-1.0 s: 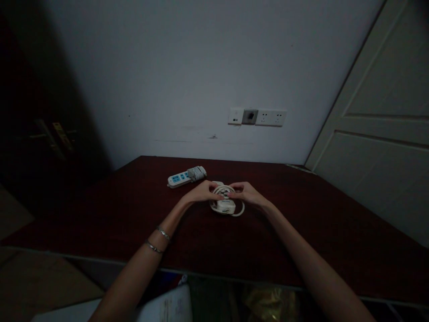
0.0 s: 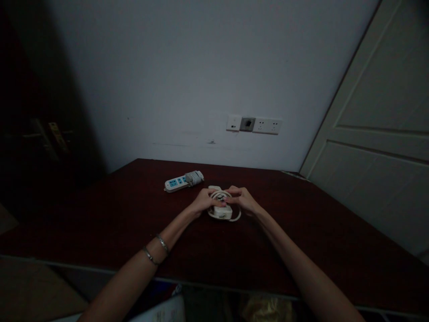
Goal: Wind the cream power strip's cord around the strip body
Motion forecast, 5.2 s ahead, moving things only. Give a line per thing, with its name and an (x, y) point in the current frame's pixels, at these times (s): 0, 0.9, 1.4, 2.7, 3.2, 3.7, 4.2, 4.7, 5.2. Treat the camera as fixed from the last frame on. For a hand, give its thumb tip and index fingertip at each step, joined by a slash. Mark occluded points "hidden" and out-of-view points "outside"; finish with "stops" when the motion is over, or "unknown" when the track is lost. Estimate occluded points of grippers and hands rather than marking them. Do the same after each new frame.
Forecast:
right hand: (223, 200)/(221, 196) (226, 198)/(226, 197) (225, 198)/(228, 196) stops

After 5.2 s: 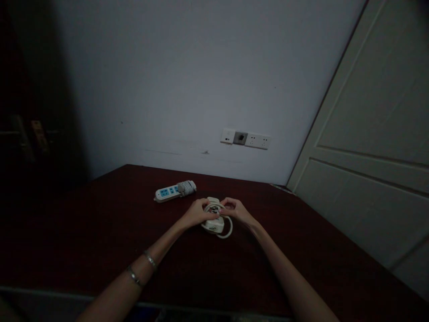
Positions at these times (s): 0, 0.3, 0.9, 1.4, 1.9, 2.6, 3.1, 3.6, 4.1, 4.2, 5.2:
cream power strip with cord: (214, 216) (215, 219) (214, 217) (214, 218) (210, 215) (214, 212) (214, 209) (215, 203) stops
left hand: (218, 216)/(214, 210) (220, 221)/(212, 213) (218, 216)/(212, 209) (214, 210)/(213, 214) (213, 199)/(207, 209) (213, 203)/(210, 207) (210, 206)/(208, 209) (211, 208)/(208, 210) (211, 210)/(214, 210) stops
right hand: (220, 212)/(223, 208) (220, 216)/(221, 209) (219, 214)/(219, 212) (216, 214)/(216, 210) (210, 209)/(209, 209) (213, 210)/(216, 208) (215, 213)/(217, 207) (217, 213)/(218, 206) (218, 215)/(217, 208) (218, 216)/(216, 208) (214, 215)/(212, 208)

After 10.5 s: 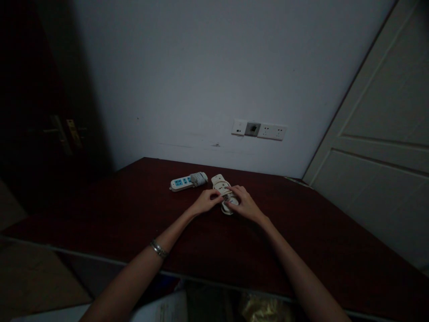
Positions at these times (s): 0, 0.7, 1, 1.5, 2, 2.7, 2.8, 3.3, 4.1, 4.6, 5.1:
cream power strip with cord: (224, 193) (225, 193) (225, 193) (224, 192) (223, 191) (223, 192) (225, 195) (223, 195) (226, 199) (227, 197) (212, 178)
left hand: (224, 198)/(223, 200) (224, 201)/(222, 202) (225, 203)/(223, 202) (229, 202)/(223, 201) (227, 198)/(223, 201) (214, 197)/(223, 182) (217, 200)/(226, 183) (214, 196)/(223, 185) (216, 201)/(225, 190) (218, 199)/(226, 187) (216, 186)/(213, 179)
right hand: (228, 202)/(225, 188) (230, 202)/(227, 192) (233, 202)/(229, 192) (233, 202)/(230, 192) (232, 201)/(229, 191) (233, 197)/(232, 188) (232, 198)/(231, 188) (238, 191)/(240, 186) (238, 186)/(236, 193) (253, 178)/(256, 193) (258, 184)/(258, 194)

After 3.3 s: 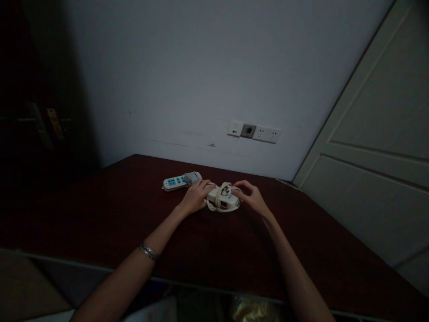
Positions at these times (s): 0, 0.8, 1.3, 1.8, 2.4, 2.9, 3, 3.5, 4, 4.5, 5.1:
cream power strip with cord: (218, 196) (220, 200) (222, 198) (207, 178) (212, 178) (207, 172) (207, 171) (211, 187) (216, 194) stops
left hand: (208, 197)/(218, 186) (210, 201)/(220, 191) (212, 200)/(221, 188) (211, 186)/(208, 179) (210, 194)/(209, 182) (209, 189)/(205, 180) (210, 190)/(206, 180) (208, 204)/(216, 197) (212, 209)/(222, 202) (218, 204)/(218, 203) (217, 204)/(220, 205)
right hand: (233, 192)/(235, 187) (233, 187)/(230, 194) (248, 180)/(251, 195) (253, 186)/(253, 196) (252, 199)/(247, 221) (280, 199)/(280, 209) (283, 191)/(282, 200) (252, 187)/(248, 182) (238, 201)/(227, 193) (228, 195)/(224, 190) (224, 194)/(228, 192)

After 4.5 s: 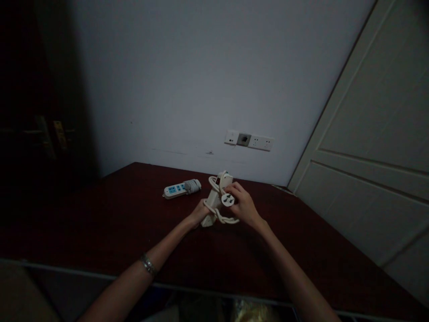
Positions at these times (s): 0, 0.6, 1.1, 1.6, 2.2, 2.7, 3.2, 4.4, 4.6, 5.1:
cream power strip with cord: (216, 199) (214, 201) (212, 198) (208, 193) (211, 194) (215, 201) (212, 195) stops
left hand: (217, 210)/(217, 209) (216, 211)/(219, 211) (213, 206)/(216, 209) (210, 201)/(211, 200) (210, 203)/(210, 199) (214, 212)/(218, 200) (212, 205)/(213, 192) (210, 204)/(205, 187) stops
right hand: (227, 201)/(223, 197) (223, 200)/(227, 199) (228, 196)/(228, 193) (224, 192)/(216, 183) (217, 199)/(214, 196) (223, 195)/(235, 201) (225, 187)/(228, 191) (232, 194)/(229, 183) (234, 193)/(230, 184) (236, 195)/(232, 184)

